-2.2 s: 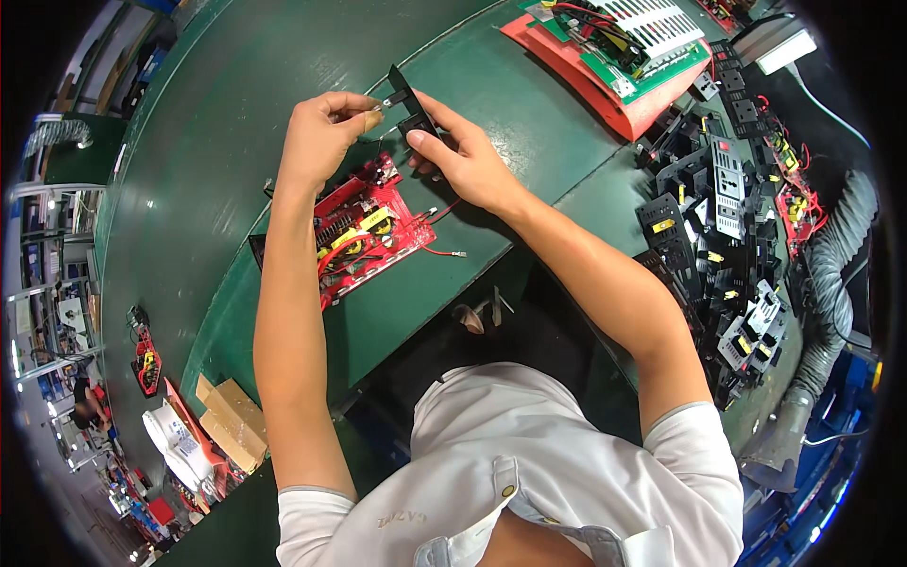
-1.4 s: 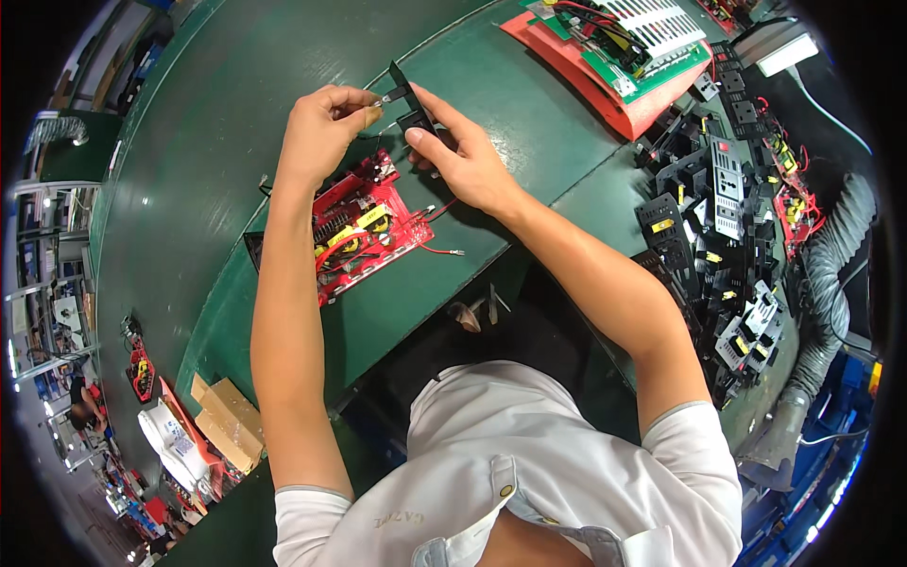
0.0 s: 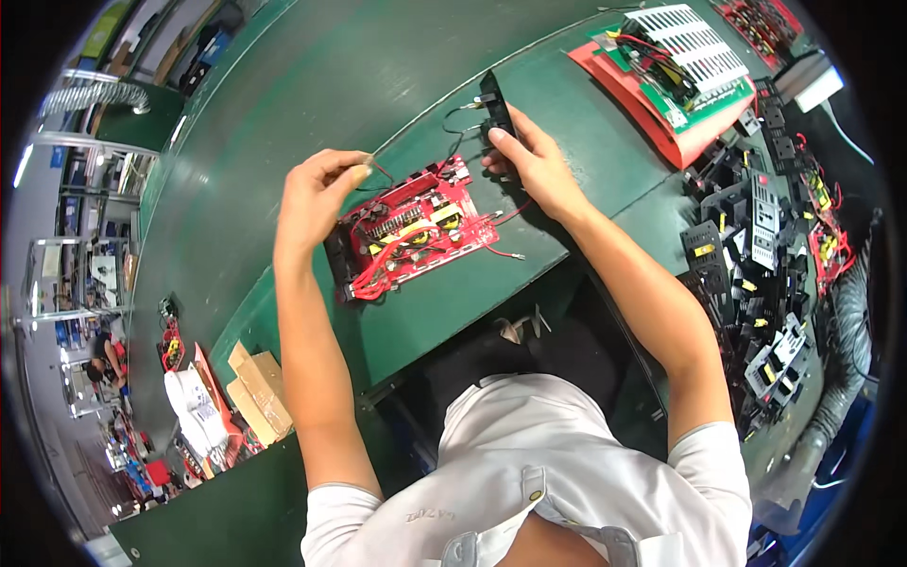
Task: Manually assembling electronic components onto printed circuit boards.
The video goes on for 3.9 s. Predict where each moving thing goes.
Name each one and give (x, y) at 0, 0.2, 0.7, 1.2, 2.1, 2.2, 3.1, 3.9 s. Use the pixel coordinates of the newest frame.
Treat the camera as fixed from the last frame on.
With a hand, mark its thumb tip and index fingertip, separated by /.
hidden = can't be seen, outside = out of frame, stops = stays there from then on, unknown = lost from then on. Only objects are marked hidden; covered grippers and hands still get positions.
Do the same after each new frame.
black plastic socket panel: (497, 119) (490, 128) (485, 144) (480, 140) (476, 140) (473, 141) (467, 144) (465, 140)
left hand: (361, 170)/(365, 158) (440, 166)/(441, 155) (448, 171)/(452, 157) (446, 171)/(451, 158) (403, 152)/(394, 134) (410, 152)/(410, 134) (426, 141)/(423, 128) (420, 136)/(420, 122)
right hand: (492, 131)/(488, 105) (483, 136)/(475, 117) (484, 139)/(467, 136) (478, 140)/(461, 131) (465, 166)/(473, 116) (464, 169)/(470, 118) (458, 166)/(463, 107) (454, 169)/(458, 106)

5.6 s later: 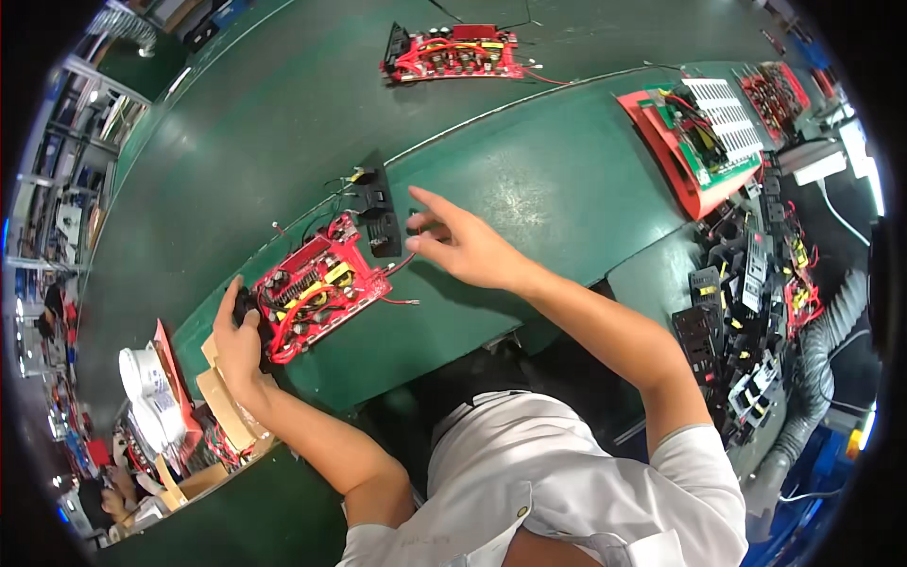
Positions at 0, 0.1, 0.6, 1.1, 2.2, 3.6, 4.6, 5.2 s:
red circuit board assembly: (312, 291) (314, 288) (284, 294) stops
red circuit board assembly: (453, 54) (453, 54) (442, 58) (399, 73) (570, 194) stops
left hand: (251, 309)/(238, 272) (253, 302)/(235, 270) (365, 87)/(337, 54) (336, 72)/(326, 56) (524, 196)/(493, 151) (377, 360)/(378, 343) (391, 254)/(395, 230) (348, 233)/(346, 215)
right hand: (412, 246)/(412, 189) (472, 243)/(468, 189) (540, 228)/(538, 193) (528, 220)/(525, 189) (511, 306)/(494, 296) (419, 300)/(420, 291) (410, 225)/(403, 223) (360, 218)/(369, 213)

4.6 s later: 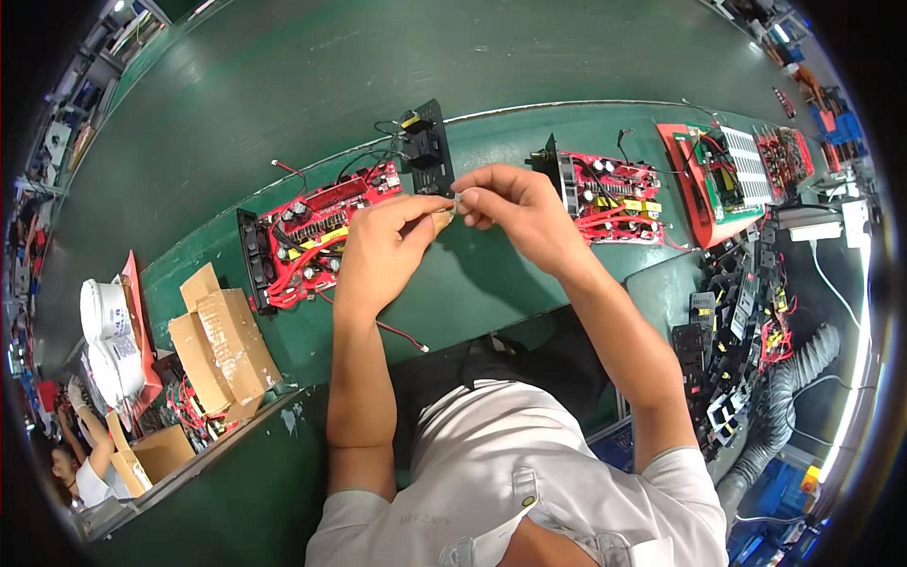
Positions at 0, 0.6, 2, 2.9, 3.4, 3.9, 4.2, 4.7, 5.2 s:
left hand: (433, 220)/(440, 197) (395, 188)/(396, 169) (402, 206)/(401, 194) (408, 201)/(412, 148) (429, 211)/(441, 185) (407, 199)/(412, 180) (408, 198)/(408, 180) (415, 203)/(415, 186) (415, 202)/(417, 186)
right hand: (465, 194)/(452, 191) (413, 174)/(419, 173) (432, 207)/(433, 160) (440, 201)/(442, 199) (449, 204)/(449, 210) (444, 189)/(465, 156) (448, 192)/(446, 160) (450, 198)/(447, 162) (449, 200)/(446, 162)

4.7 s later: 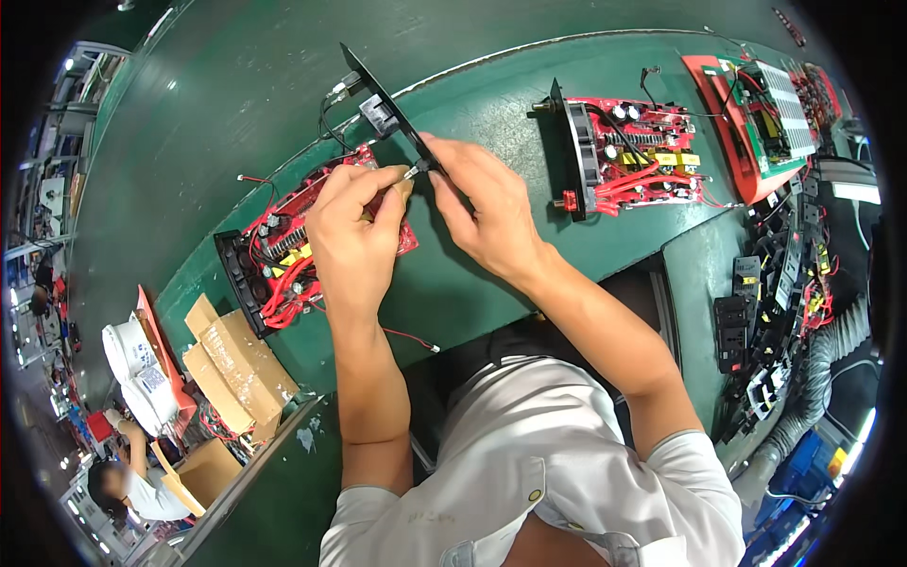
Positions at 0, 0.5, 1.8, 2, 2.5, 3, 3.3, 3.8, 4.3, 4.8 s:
red circuit board assembly: (289, 252) (289, 252) (307, 68) (249, 103) (272, 108) stops
black plastic socket panel: (387, 116) (392, 116) (408, 14) (307, 22) (351, 20) stops
red circuit board assembly: (629, 155) (629, 155) (629, 155) (629, 155) (629, 155) (626, 149) (602, 144) (551, 137) stops
black plastic socket panel: hidden hidden hidden hidden (789, 250) (809, 234) (804, 221) (716, 202) (712, 186) (688, 113)
left hand: (400, 186)/(395, 167) (399, 185)/(398, 166) (221, 110)/(199, 95) (207, 119)/(196, 107) (404, 82)/(398, 60) (545, 116)/(502, 51) (527, 109)/(518, 48) (608, 137)/(605, 63) (683, 172)/(679, 158) (641, 96)/(643, 89)
right hand: (440, 173)/(426, 134) (440, 176)/(425, 133) (494, 263)/(496, 207) (539, 308)/(537, 255) (777, 248)/(807, 238) (797, 240)/(812, 236) (826, 229)/(807, 187) (725, 241)/(708, 191) (754, 223)/(721, 157) (694, 114)/(680, 102)

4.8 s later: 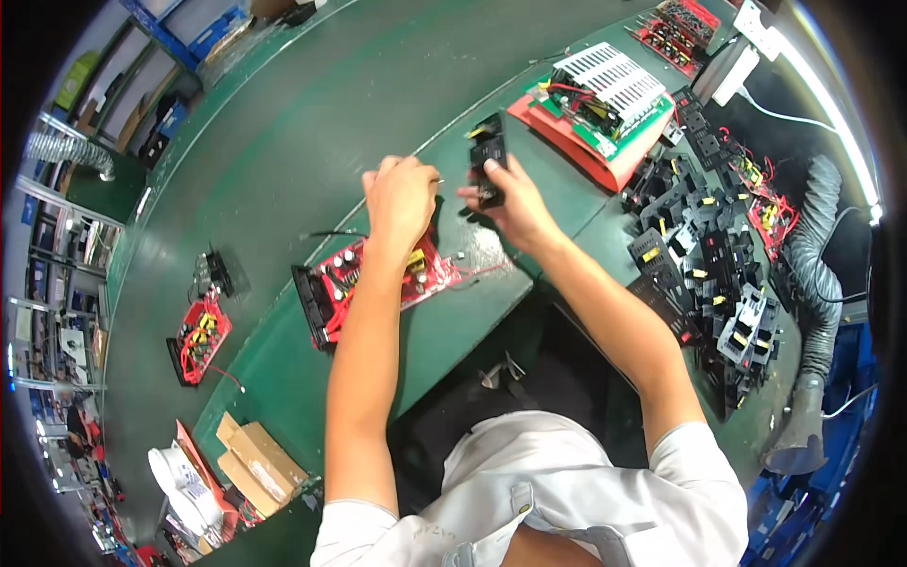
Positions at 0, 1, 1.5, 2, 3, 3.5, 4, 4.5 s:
black plastic socket panel: (489, 160) (448, 174) (443, 180) (442, 179) (434, 182) (431, 193) (454, 181) (445, 175)
left hand: (433, 185)/(433, 177) (414, 183)/(417, 171) (418, 185)/(417, 179) (367, 158)/(366, 147) (403, 178)/(406, 173) (400, 185)/(400, 184) (345, 185)/(338, 163) (321, 206)/(326, 191)
right hand: (489, 159)/(480, 155) (445, 183)/(441, 152) (434, 197)/(438, 151) (437, 197)/(439, 153) (432, 192)/(423, 161) (428, 209)/(420, 170) (449, 181)/(438, 170) (442, 176)/(433, 165)

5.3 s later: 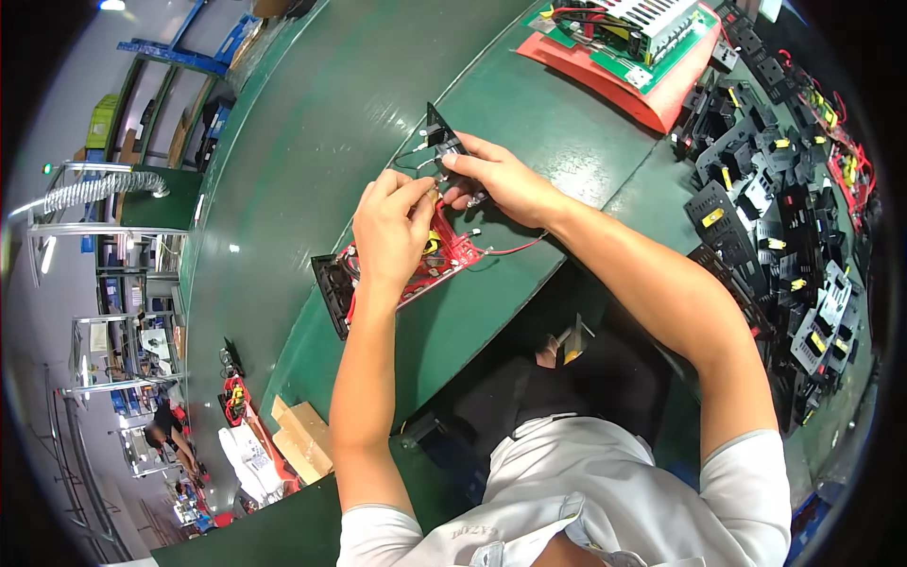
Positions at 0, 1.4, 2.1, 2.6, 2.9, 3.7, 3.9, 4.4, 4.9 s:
black plastic socket panel: (448, 152) (448, 149) (445, 157) (446, 160) (445, 168) (451, 147) (457, 167) (434, 173) (434, 173)
left hand: (430, 195)/(430, 184) (395, 155)/(399, 145) (401, 163)/(407, 154) (404, 164)/(404, 150) (404, 166)/(402, 153) (412, 147)/(405, 133) (440, 203)/(441, 169) (448, 211)/(464, 190) (483, 229)/(494, 190)
right hand: (443, 156)/(438, 138) (443, 167)/(439, 120) (439, 175)/(431, 121) (437, 180)/(429, 120) (434, 184)/(427, 126) (443, 168)/(441, 108) (491, 174)/(483, 119) (516, 252)/(504, 237) (509, 206)/(518, 208)

